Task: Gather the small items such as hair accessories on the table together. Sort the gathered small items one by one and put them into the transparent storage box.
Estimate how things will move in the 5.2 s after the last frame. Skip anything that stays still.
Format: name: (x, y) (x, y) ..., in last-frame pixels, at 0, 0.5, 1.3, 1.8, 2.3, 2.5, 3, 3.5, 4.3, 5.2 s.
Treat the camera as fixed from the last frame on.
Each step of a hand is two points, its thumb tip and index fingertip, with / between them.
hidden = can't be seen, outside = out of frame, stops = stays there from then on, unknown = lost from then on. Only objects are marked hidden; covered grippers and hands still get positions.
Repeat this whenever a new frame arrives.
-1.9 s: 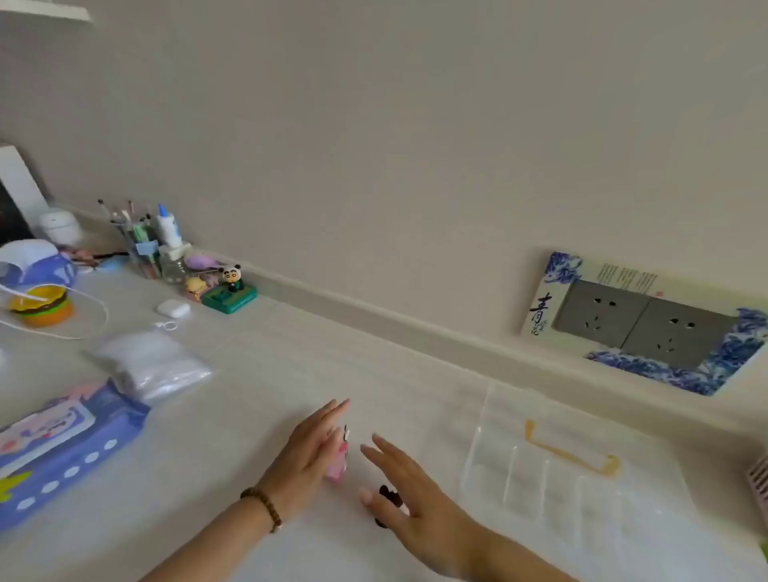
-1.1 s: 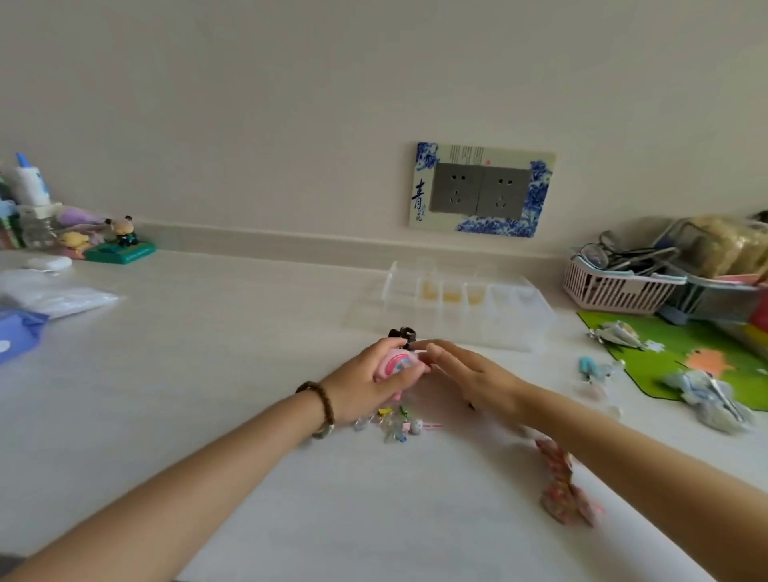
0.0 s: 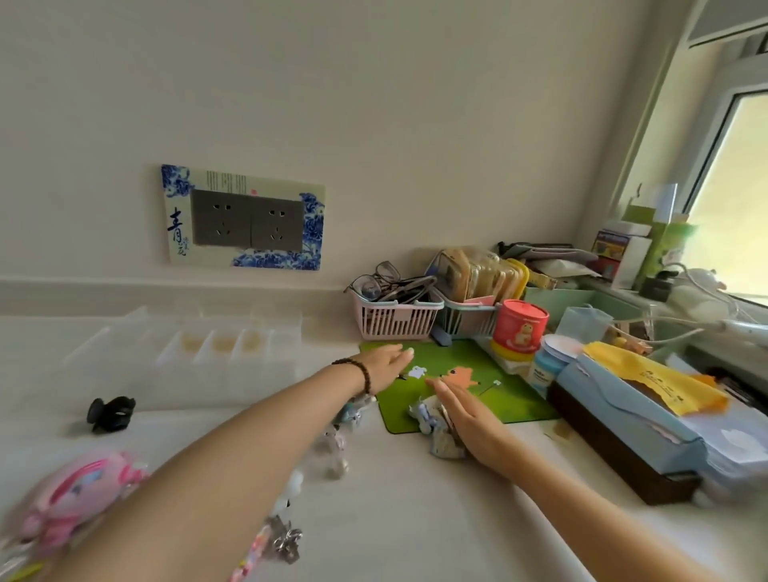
pink plush toy clip: (82, 494) (82, 494) (110, 489) (63, 544) (72, 519) (94, 503) (89, 556) (80, 562) stops
pink floral fabric bow: (252, 554) (252, 554) (252, 554) outside outside outside outside outside stops
black claw clip: (110, 414) (110, 414) (110, 414) (110, 414) (110, 414) (124, 440) (92, 483) (50, 504) stops
fluffy Hello Kitty clip: (288, 490) (288, 490) (194, 561) outside (169, 549) (192, 533) outside outside stops
iridescent blue clip: (75, 577) (75, 577) (75, 577) (75, 577) outside outside stops
translucent lilac clip: (13, 557) (13, 557) (13, 557) outside outside outside stops
grey-blue fabric bow clip: (437, 426) (381, 451) (278, 476) (160, 504) (197, 488) (209, 484) (233, 476) (252, 471) (243, 478) (260, 441)
beige and blue bow clip: (66, 518) (66, 518) (66, 518) (66, 518) (66, 518) (66, 518) (107, 497) (146, 481) stops
left hand: (414, 350)/(408, 351) (361, 450)/(360, 421) (136, 410)/(157, 422) outside/(54, 456) outside/(87, 438) (85, 522)/(141, 401) outside/(149, 458) (136, 383)/(159, 350) (101, 427)/(154, 373) (133, 422)/(184, 373)
right hand: (434, 381)/(424, 376) (364, 398)/(351, 400) (183, 449)/(216, 418) outside/(186, 487) (153, 532)/(200, 422) (181, 463)/(207, 413) (148, 521)/(162, 466) (236, 370)/(242, 354) (225, 467)/(262, 472) (251, 438)/(266, 409)

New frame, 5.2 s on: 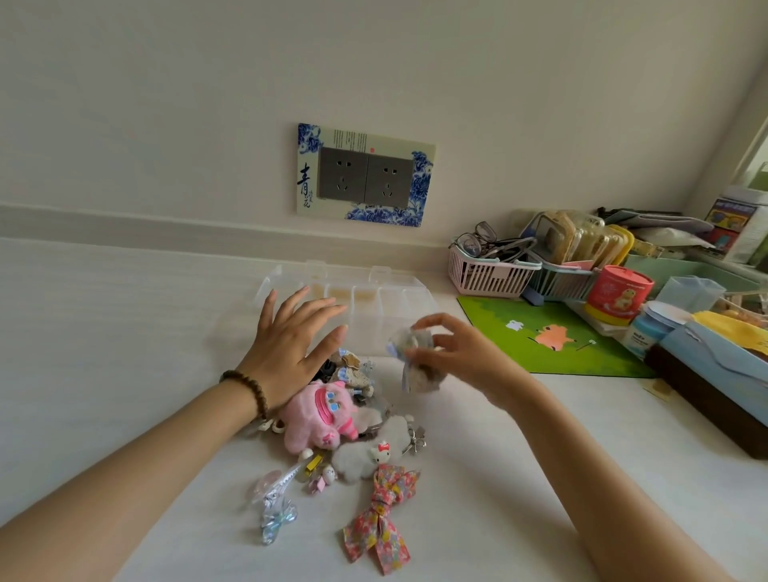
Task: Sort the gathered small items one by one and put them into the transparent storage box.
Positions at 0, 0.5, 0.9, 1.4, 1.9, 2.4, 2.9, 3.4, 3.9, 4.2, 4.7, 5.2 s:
grey-blue fabric bow clip: (415, 358) (417, 305) (416, 312) (416, 312) (416, 312) hidden hidden hidden hidden hidden hidden hidden
beige and blue bow clip: (352, 368) (352, 368) (352, 368) (343, 362) (344, 355) (404, 293) (419, 305) (417, 308) stops
light blue translucent clip: hidden hidden hidden hidden hidden (383, 372) (383, 372) (383, 372) (383, 372) (376, 372) (400, 309) (397, 307)
left hand: (340, 328)/(348, 301) (337, 327)/(348, 304) (334, 332)/(346, 302) (358, 372)/(345, 354) (355, 372)/(347, 344) (370, 314)/(363, 276) (350, 322)/(349, 296) (346, 327)/(348, 305) (341, 332)/(344, 304) stops
right hand: (406, 356)/(412, 336) (407, 282)/(415, 297) (414, 289)/(408, 318) (348, 356)/(347, 356) (343, 351)/(349, 370) (406, 289)/(412, 270) (407, 287)/(414, 291) (418, 291)/(406, 306) (423, 293)/(421, 314) (369, 370)/(375, 350) (381, 321)/(392, 320) (390, 293)/(394, 306)

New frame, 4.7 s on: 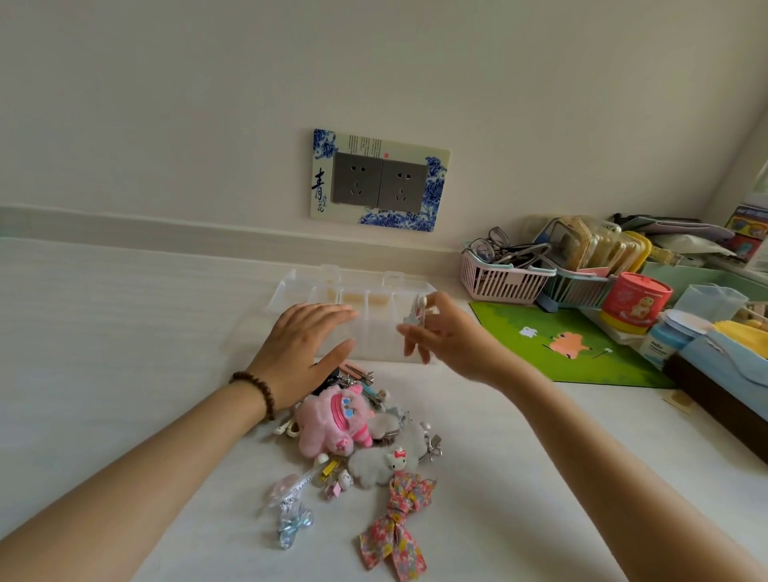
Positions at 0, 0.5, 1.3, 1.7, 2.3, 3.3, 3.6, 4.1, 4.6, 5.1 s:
dusty pink long clip: (358, 372) (358, 372) (358, 372) (358, 372) (358, 372) (356, 369) (353, 369) (413, 293) hidden hidden
clear star clip: (398, 415) (398, 415) (418, 348) (427, 316) (406, 311) hidden hidden hidden hidden hidden
slim silver clip: hidden hidden hidden hidden hidden hidden hidden (355, 378) (355, 378) (370, 384)
right hand: (396, 326)/(407, 325) (405, 297)/(408, 311) (376, 393)/(384, 393) (419, 293)/(410, 278) (404, 287)/(401, 287) (368, 371)/(379, 374) (364, 367)/(370, 369) (425, 272)/(425, 270) (380, 335)/(376, 333) (385, 380)/(376, 375)

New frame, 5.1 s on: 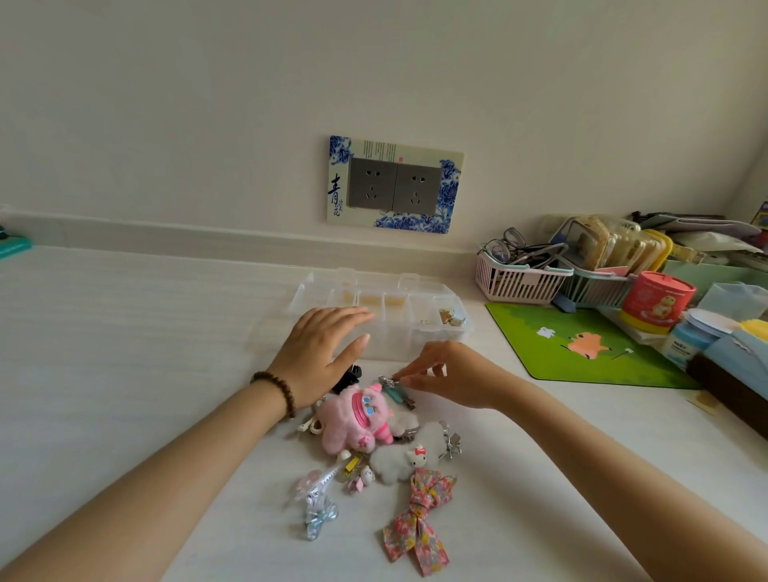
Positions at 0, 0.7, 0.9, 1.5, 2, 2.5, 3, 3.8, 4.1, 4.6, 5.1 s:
pink plush toy clip: (355, 418) (355, 418) (355, 418) (355, 418) (355, 418) (355, 418) (355, 418) (342, 378) (336, 286) (313, 292) (311, 302)
teal oval clip: (395, 394) (395, 394) (395, 394) (395, 394) (409, 394) (426, 292) (418, 339) stops
slim silver clip: (389, 383) (406, 377) (429, 316) (420, 319) (420, 319) (420, 319) (420, 319) hidden hidden hidden hidden
left hand: (368, 335)/(375, 312) (369, 334)/(374, 311) (368, 336)/(375, 311) (369, 336)/(374, 313) (370, 335)/(374, 312) (368, 334)/(375, 312) (368, 335)/(375, 312) (344, 312)/(357, 311) (323, 275)/(325, 278) (298, 300)/(295, 300) (304, 297)/(312, 280)
right hand: (403, 379)/(394, 374) (406, 378)/(410, 372) (423, 298)/(418, 282) (422, 306)/(421, 311) (412, 403)/(425, 396) (434, 281)/(441, 278) (422, 278)/(411, 276) (355, 394)/(360, 363) (341, 291)/(349, 272) (318, 280)/(329, 277) (322, 260)/(326, 272)

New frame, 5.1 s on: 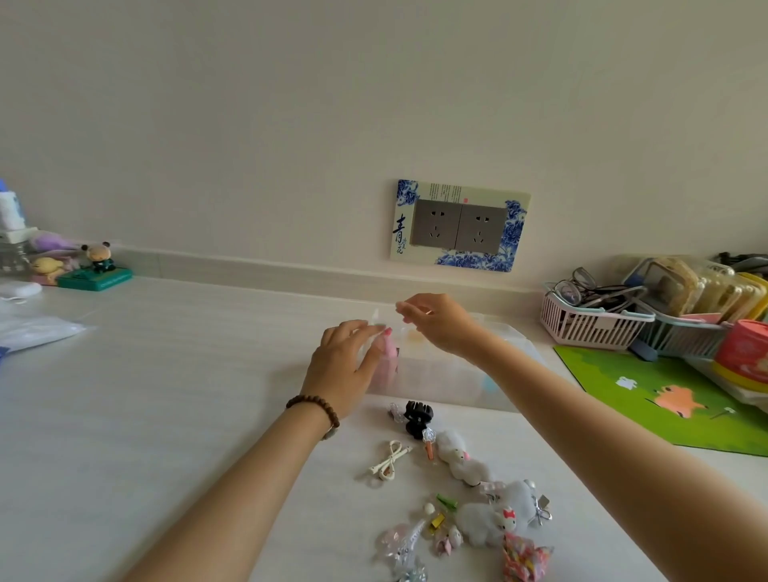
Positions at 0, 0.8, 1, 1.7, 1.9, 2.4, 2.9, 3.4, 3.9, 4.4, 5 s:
fluffy Hello Kitty clip: (497, 515) (497, 515) (497, 515) (497, 515) (497, 515) (497, 515) (493, 497) (495, 409) (474, 453) (457, 454) (474, 346)
white fluffy clip: (462, 458) (453, 452) (450, 447) (468, 343) (468, 349) (475, 390) (475, 390) hidden hidden hidden hidden
left hand: (381, 338)/(386, 321) (432, 377)/(437, 353) (431, 374)/(438, 357) (431, 369)/(444, 360) (431, 370)/(443, 359) (435, 374)/(443, 360) (431, 374)/(440, 360) (430, 373)/(439, 359) stops
right hand: (397, 301)/(398, 312) (454, 458)/(472, 457) (446, 457)/(463, 457) (459, 336)/(468, 325) (458, 339)/(464, 335) (503, 417)/(498, 418) (511, 486)/(516, 473) (495, 378)/(501, 377) (481, 418)/(485, 418) (468, 465)/(464, 441) (469, 334)/(470, 332)

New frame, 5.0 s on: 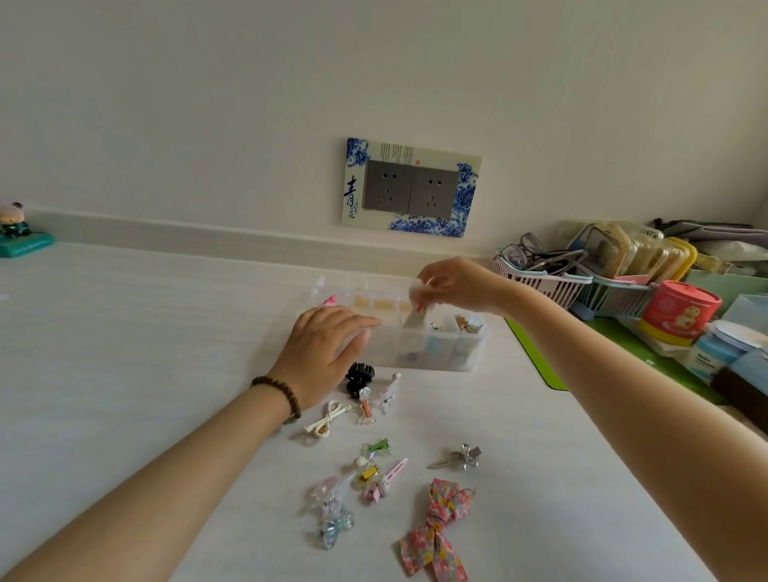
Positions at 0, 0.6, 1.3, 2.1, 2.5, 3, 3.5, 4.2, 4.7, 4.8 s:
fluffy Hello Kitty clip: (416, 307) (408, 334) (408, 334) hidden hidden hidden hidden hidden hidden hidden
pale pink pearl clip: (389, 394) (389, 394) (413, 391) hidden hidden hidden hidden hidden hidden hidden
tiny black and white clip: hidden hidden hidden hidden hidden hidden (357, 400) (355, 401) (371, 359) (402, 303)
left hand: (366, 328)/(383, 318) (367, 329)/(382, 319) (359, 327)/(372, 315) (360, 327)/(373, 316) (352, 324)/(365, 311) (346, 319)/(361, 312) (348, 320)/(364, 320) stops
right hand: (412, 296)/(414, 295) (400, 302)/(403, 323) (391, 404)/(389, 388) (442, 304)/(440, 301) (369, 401)/(371, 388) (361, 409)/(367, 392) (390, 337)/(397, 324) (367, 397)/(363, 385) (376, 362)/(381, 356) (403, 308)/(410, 305)

